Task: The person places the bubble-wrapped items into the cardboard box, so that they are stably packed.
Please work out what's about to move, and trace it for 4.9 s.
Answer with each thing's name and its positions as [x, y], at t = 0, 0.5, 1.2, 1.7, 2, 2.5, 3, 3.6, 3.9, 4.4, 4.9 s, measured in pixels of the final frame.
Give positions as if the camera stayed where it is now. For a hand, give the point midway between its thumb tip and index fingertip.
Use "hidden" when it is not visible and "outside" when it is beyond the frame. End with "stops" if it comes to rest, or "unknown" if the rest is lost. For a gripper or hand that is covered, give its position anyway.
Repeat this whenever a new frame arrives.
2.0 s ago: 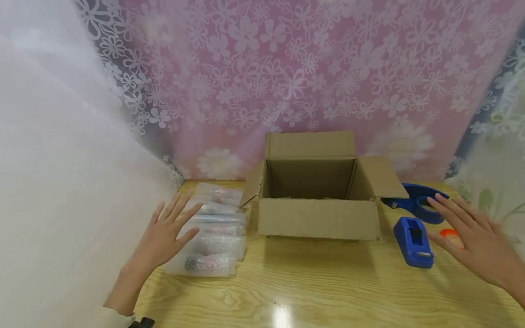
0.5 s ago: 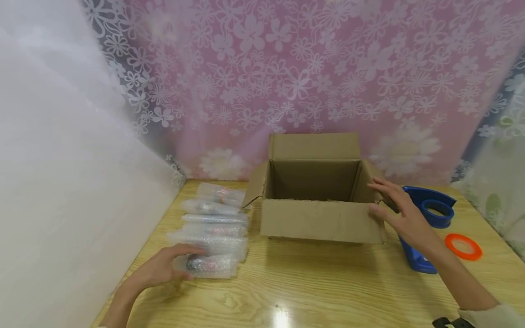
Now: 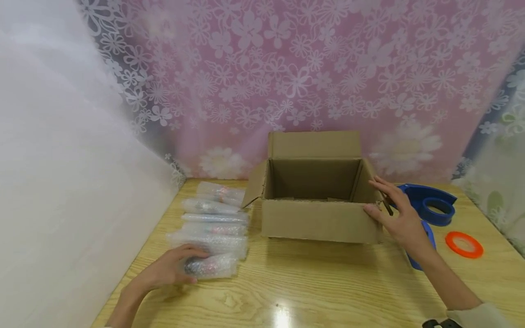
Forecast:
bubble-wrapped pink item with dark cap: [208, 267] [208, 267] [209, 241] [214, 202] [232, 182] [278, 172] [308, 177] [322, 184] [324, 186] [323, 190] [322, 193]
left hand: [211, 267] [212, 266] [209, 242] [214, 205] [232, 184] [274, 175] [304, 179] [320, 185] [321, 187] [321, 191] [321, 194]

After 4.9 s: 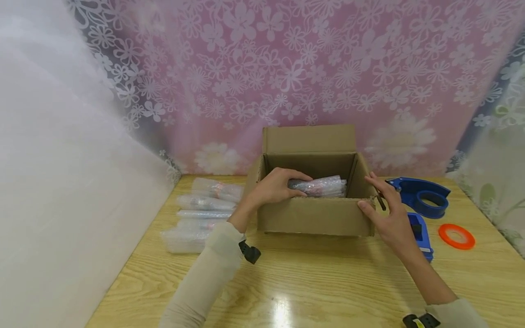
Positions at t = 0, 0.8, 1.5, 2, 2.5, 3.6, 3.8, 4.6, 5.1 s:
long white bubble-wrapped item: [185, 241] [185, 241] [185, 241] [185, 241] [185, 241] [206, 245] [205, 244] [202, 240] [194, 217]
left hand: [315, 188] [310, 176] [286, 179] [251, 183] [225, 203] [213, 234] [212, 237] [204, 232] [190, 206]

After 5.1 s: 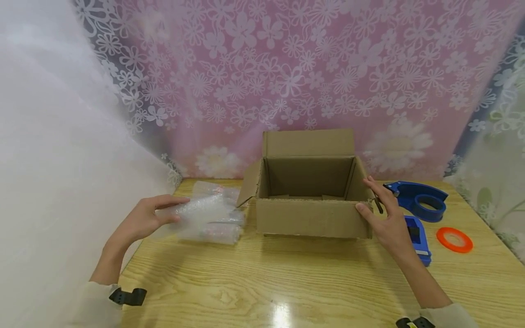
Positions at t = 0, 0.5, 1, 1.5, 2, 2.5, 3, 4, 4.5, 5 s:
long white bubble-wrapped item: [195, 215] [200, 183] [232, 162] [266, 148] [304, 162] [314, 171] [311, 181] [310, 186] [307, 196] [307, 196]
left hand: [191, 208] [194, 180] [229, 158] [264, 144] [302, 157] [316, 168] [319, 176] [319, 180] [317, 178] [317, 174]

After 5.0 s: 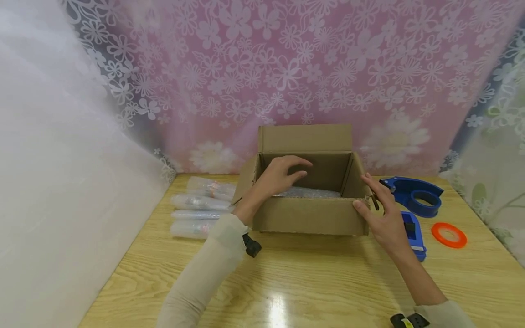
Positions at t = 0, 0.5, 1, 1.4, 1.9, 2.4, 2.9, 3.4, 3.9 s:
bubble-wrapped pale pink item: [191, 229] [191, 229] [191, 229] [191, 229] [191, 229] [191, 229] [205, 231] stops
left hand: [314, 170] [303, 165] [270, 169] [244, 179] [219, 198] [210, 214] [209, 222] [211, 230] [212, 232]

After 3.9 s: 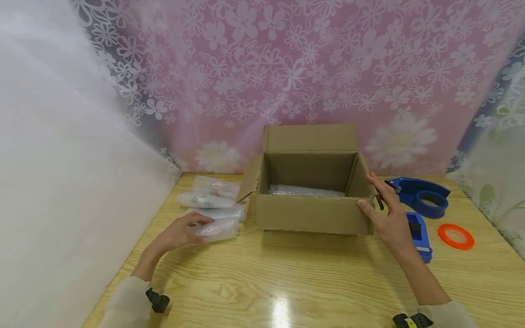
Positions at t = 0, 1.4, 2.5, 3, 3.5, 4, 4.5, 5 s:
bubble-wrapped pale pink item: [212, 230] [209, 215] [233, 177] [282, 168] [313, 175] [318, 183] [317, 185] [317, 188]
left hand: [217, 230] [207, 215] [234, 177] [283, 169] [311, 173] [318, 181] [319, 183] [319, 186]

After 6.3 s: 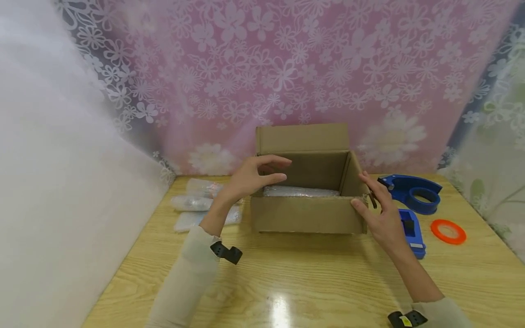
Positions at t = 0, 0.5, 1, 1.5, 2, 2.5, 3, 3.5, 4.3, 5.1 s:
bubble-wrapped light blue item: [201, 219] [201, 219] [201, 219] [201, 219] [206, 222] [207, 221] [209, 225] [209, 231] [208, 235] [193, 223]
left hand: [293, 171] [252, 176] [230, 188] [211, 208] [209, 216] [208, 220] [212, 227] [211, 231] [209, 232] [192, 219]

